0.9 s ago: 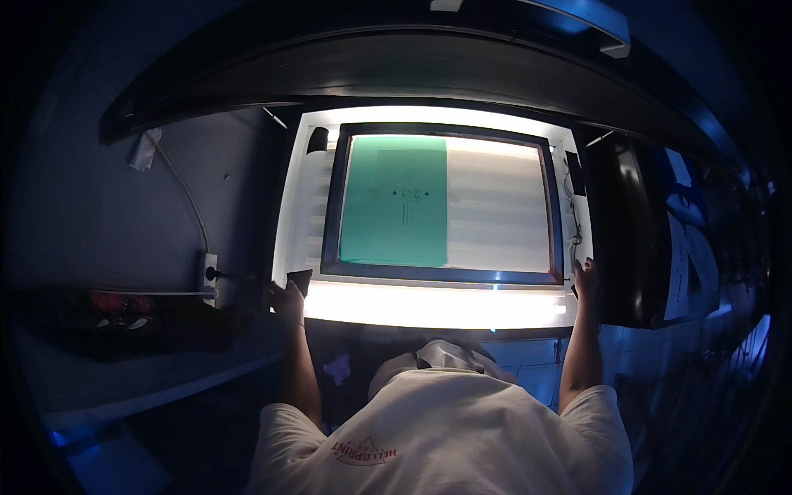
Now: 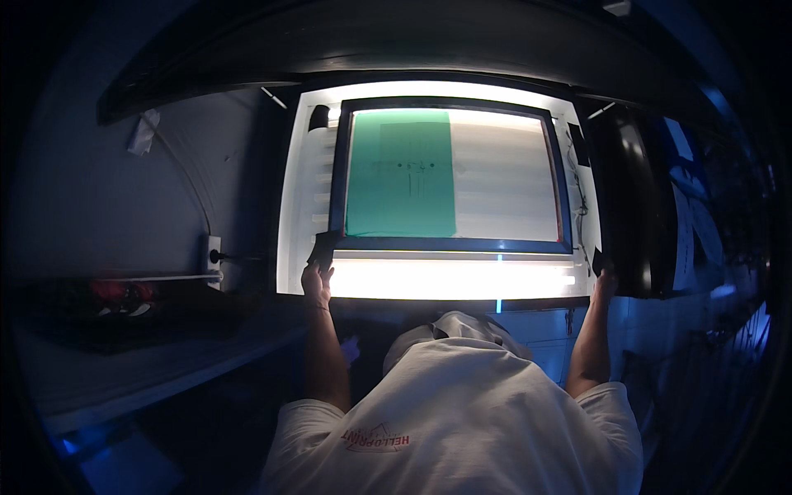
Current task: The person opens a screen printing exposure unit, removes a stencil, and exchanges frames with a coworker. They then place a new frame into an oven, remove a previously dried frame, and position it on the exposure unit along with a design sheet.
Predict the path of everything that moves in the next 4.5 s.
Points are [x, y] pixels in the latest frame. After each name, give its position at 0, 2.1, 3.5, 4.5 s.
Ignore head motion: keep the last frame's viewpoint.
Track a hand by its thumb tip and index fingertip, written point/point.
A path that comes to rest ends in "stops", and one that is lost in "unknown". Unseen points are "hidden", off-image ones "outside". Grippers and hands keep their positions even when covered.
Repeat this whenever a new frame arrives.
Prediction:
black corner pad: [599, 261] [558, 245] stops
black corner pad: [579, 145] [579, 145] [552, 140] [534, 119]
black exposure unit lid: [415, 35] [415, 35] [584, 52] [579, 43]
left hand: [302, 267]/[304, 263] [312, 106]/[323, 106] outside outside
right hand: [587, 260]/[588, 262] [570, 293]/[578, 289] [546, 157]/[553, 161] [528, 129]/[527, 133]

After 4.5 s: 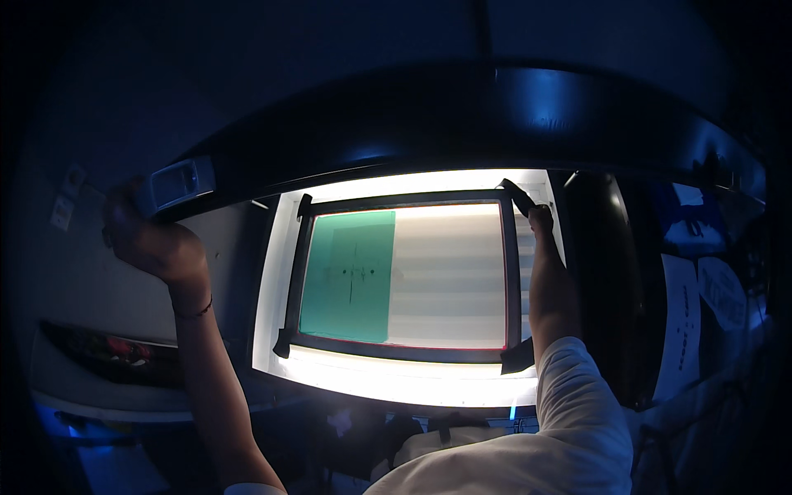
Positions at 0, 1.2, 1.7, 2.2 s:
black corner pad: [519, 197] [505, 274] stops
black exposure unit lid: [415, 126] [349, 169] [366, 172] [384, 176]
left hand: [145, 186]/[124, 185] [182, 145]/[170, 124] unknown
right hand: [521, 207]/[522, 211] [455, 441]/[450, 438] [484, 390]/[482, 385] [478, 428]/[482, 426]

